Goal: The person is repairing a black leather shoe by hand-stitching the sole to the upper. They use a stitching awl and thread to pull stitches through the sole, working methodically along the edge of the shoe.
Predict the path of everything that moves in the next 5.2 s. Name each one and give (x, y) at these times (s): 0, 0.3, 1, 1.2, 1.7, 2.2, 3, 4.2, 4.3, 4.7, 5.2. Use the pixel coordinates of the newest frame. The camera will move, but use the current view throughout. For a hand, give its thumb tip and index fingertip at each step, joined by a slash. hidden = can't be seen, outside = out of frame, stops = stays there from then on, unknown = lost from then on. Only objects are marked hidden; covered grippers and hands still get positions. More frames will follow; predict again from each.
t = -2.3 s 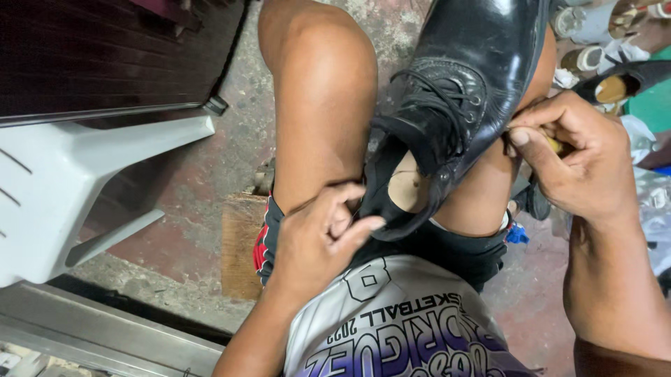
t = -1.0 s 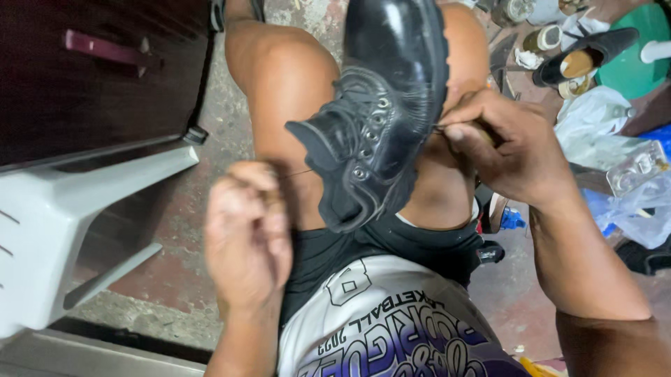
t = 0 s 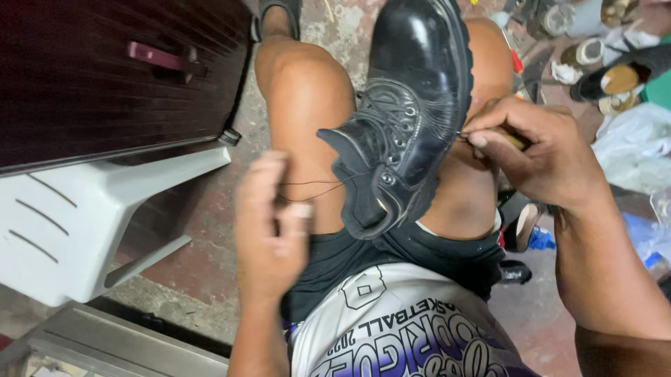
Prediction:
black leather lace-up shoe: (407, 120) (405, 117) (393, 134) (388, 137) (395, 132) (379, 133) (398, 101) (391, 115) (392, 117) (376, 168) (383, 154)
wooden-handled stitching awl: (508, 137) (506, 131) (461, 157) (455, 157) (459, 153) (497, 144) hidden hidden hidden (493, 193) (461, 186)
black stitching thread: (309, 186) (327, 190) (306, 201) (307, 203) (311, 198) (458, 143) (468, 139) (451, 158) (456, 155) (444, 167) (438, 175)
left hand: (296, 202)/(274, 167) (321, 211)/(313, 211) (373, 176)/(381, 171) (379, 174)/(384, 159) (387, 179)/(388, 151) (369, 182)/(373, 176) (447, 167)/(454, 152) (454, 200)/(440, 114) (456, 203)/(439, 117) (318, 229)/(322, 218) (336, 209)/(317, 238)
right hand: (475, 139)/(473, 135) (477, 137)/(474, 134) (460, 166)/(462, 154) (457, 167)/(468, 157) (470, 169)/(467, 155) (453, 153)/(512, 145) (451, 206)/(468, 179) (608, 141)/(616, 121) (524, 179)/(524, 147) (489, 183)/(464, 147) (406, 194)/(441, 140)

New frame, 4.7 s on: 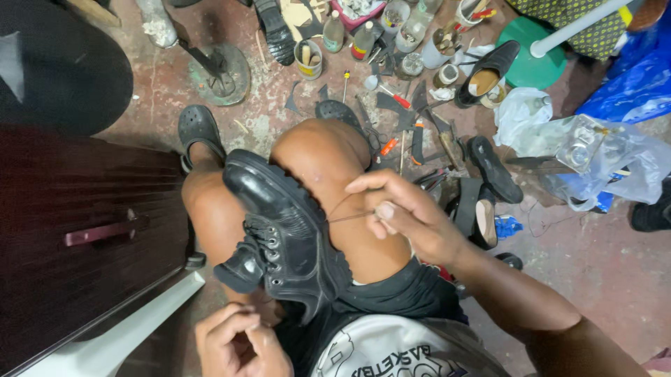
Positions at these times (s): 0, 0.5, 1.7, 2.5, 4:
black leather lace-up shoe: (283, 232) (300, 213) (299, 229) (288, 221) (284, 203)
wooden-handled stitching awl: (384, 213) (367, 214) (369, 222) (357, 219) (331, 193)
black stitching thread: (341, 207) (350, 212) (266, 301) (335, 205) (347, 154)
left hand: (265, 300)/(261, 290) (284, 274)/(279, 306) (225, 318)/(232, 313) (282, 299)/(276, 284) (303, 246)/(307, 242)
right hand: (374, 207)/(348, 186) (330, 238)/(335, 185) (335, 243)/(334, 199) (321, 246)/(326, 196) (305, 188)/(321, 194)

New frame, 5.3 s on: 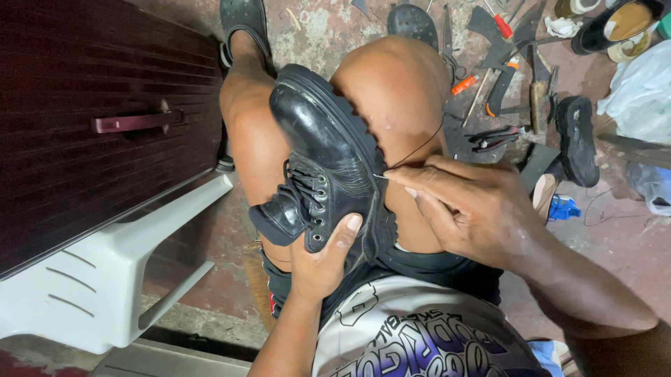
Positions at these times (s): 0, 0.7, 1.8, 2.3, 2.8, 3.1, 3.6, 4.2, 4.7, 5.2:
black leather lace-up shoe: (333, 168) (321, 174) (344, 178) (295, 197) (315, 219) (335, 202) (333, 191) (323, 185) (314, 189) (315, 197)
wooden-handled stitching awl: (414, 186) hidden (439, 189) (419, 197) (401, 204) (391, 208) (474, 159) (441, 194) (414, 222) (420, 217)
black stitching thread: (419, 147) (419, 147) (301, 273) (282, 266) (266, 260) (258, 257) (412, 174) (403, 188) (381, 235) (396, 244)
left hand: (354, 221)/(353, 199) (349, 239)/(349, 222) (267, 266)/(280, 279) (318, 204)/(320, 196) (319, 219)/(313, 201) (343, 232)/(338, 204) (302, 273)/(300, 257) (372, 227)/(374, 210) (404, 244)/(367, 182) (409, 249)/(357, 182)
right hand: (414, 192)/(396, 172) (374, 185)/(393, 177) (410, 187)/(409, 184) (378, 218)/(369, 209) (388, 256)/(358, 212) (391, 218)/(405, 206) (451, 175)/(495, 170) (394, 238)/(408, 201) (398, 230)/(400, 218) unknown

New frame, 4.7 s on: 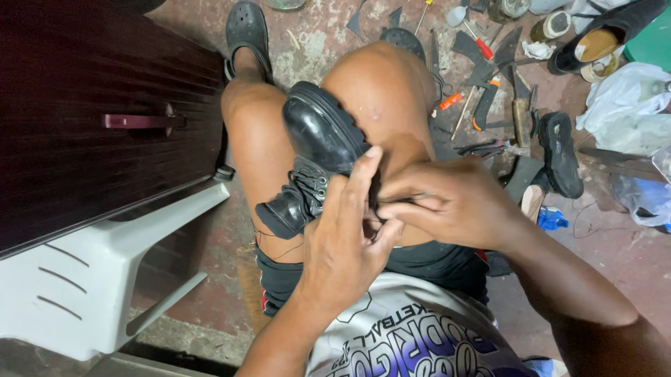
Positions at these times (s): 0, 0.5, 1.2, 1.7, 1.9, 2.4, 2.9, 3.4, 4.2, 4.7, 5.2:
black leather lace-up shoe: (320, 157) (321, 163) (340, 173) (340, 174) (342, 167) (343, 167) (337, 163) (323, 166) (329, 172) (336, 171) (336, 165)
wooden-handled stitching awl: (414, 199) (420, 191) (431, 179) (406, 177) (411, 174) (441, 183) (452, 161) (360, 159) (407, 171) (433, 177) (388, 159)
black stitching thread: (383, 204) (399, 205) (397, 178) (293, 242) (286, 237) (406, 162) (402, 165) (392, 123) (410, 122) stops
left hand: (405, 215)/(371, 147) (410, 219)/(362, 144) (303, 252)/(286, 248) (225, 278)/(223, 304) (240, 269)/(235, 270) (325, 218)/(324, 228) (325, 226)/(330, 217) (323, 216)/(324, 207) (336, 228)/(337, 195) (344, 215)/(350, 199) (358, 218)/(361, 199)

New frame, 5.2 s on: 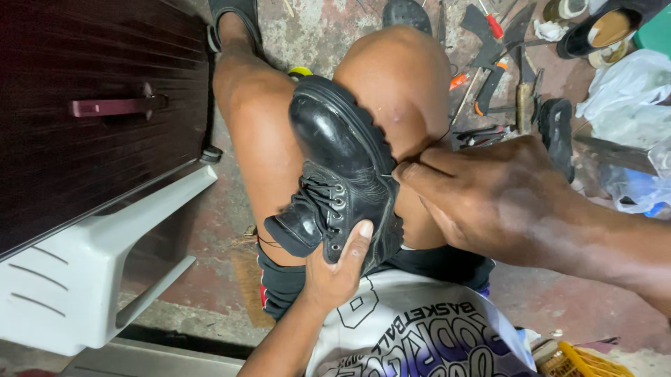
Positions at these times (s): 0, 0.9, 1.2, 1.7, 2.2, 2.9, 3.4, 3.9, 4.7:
black leather lace-up shoe: (344, 176) (385, 151) (389, 149) (362, 155) (348, 185) (347, 174) (346, 181) (322, 164) (335, 162)
wooden-handled stitching awl: (404, 176) (461, 173) (465, 171) (420, 182) (401, 199) (410, 183) (513, 158) (475, 196) (521, 221)
black stitching thread: (440, 136) (243, 288) (254, 258) (253, 254) (264, 278) (263, 265) (427, 171) (435, 185) (458, 239)
left hand: (364, 229)/(367, 209) (228, 274)/(198, 249) (314, 261)/(301, 251) (321, 237)/(340, 237) (357, 226)/(357, 192) (353, 227)/(352, 206) (313, 277)/(311, 258) (416, 217)/(413, 196) (376, 227)/(373, 180)
right hand: (423, 187)/(413, 175) (429, 176)/(435, 175) (432, 174)/(441, 175) (419, 187)/(418, 181) (410, 207)/(409, 200) (404, 196)/(444, 182) (461, 161)/(522, 158) (438, 208)/(488, 196) (487, 244)/(489, 241)

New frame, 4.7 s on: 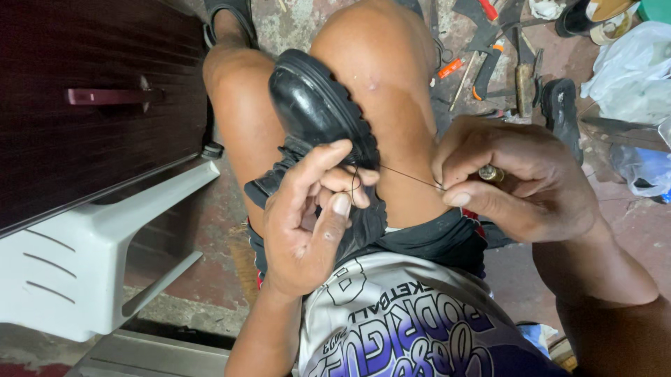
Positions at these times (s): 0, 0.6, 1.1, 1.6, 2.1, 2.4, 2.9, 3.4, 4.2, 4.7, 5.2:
black leather lace-up shoe: (320, 141) (318, 136) (320, 146) (334, 147) (333, 158) (333, 158) (338, 158) (323, 164) stops
wooden-handled stitching awl: (490, 174) (393, 182) (525, 102) hidden hidden hidden (497, 117) (493, 98) (469, 133) (451, 168) (432, 164)
black stitching thread: (404, 175) (359, 190) (399, 140) (405, 140) (414, 135) (409, 151) (407, 152) (391, 157) (406, 148) (394, 149) (396, 145)
left hand: (347, 190)/(341, 142) (390, 205)/(340, 137) (426, 232)/(341, 138) (401, 252)/(314, 172) (206, 260)/(202, 253) (181, 262)/(179, 257) (297, 218)/(287, 212) (188, 256)/(187, 249) (206, 292)/(217, 290) (205, 276)/(217, 272) (246, 269)/(250, 268)
right hand: (457, 201)/(460, 198) (370, 198)/(389, 183) (481, 96)/(500, 102) (426, 121)/(445, 111) (646, 68)/(665, 60) (647, 72)/(659, 59) (481, 111)/(486, 87) (465, 96)/(473, 73) (475, 123)/(460, 117) (424, 155)/(431, 154) (392, 194)/(410, 109)

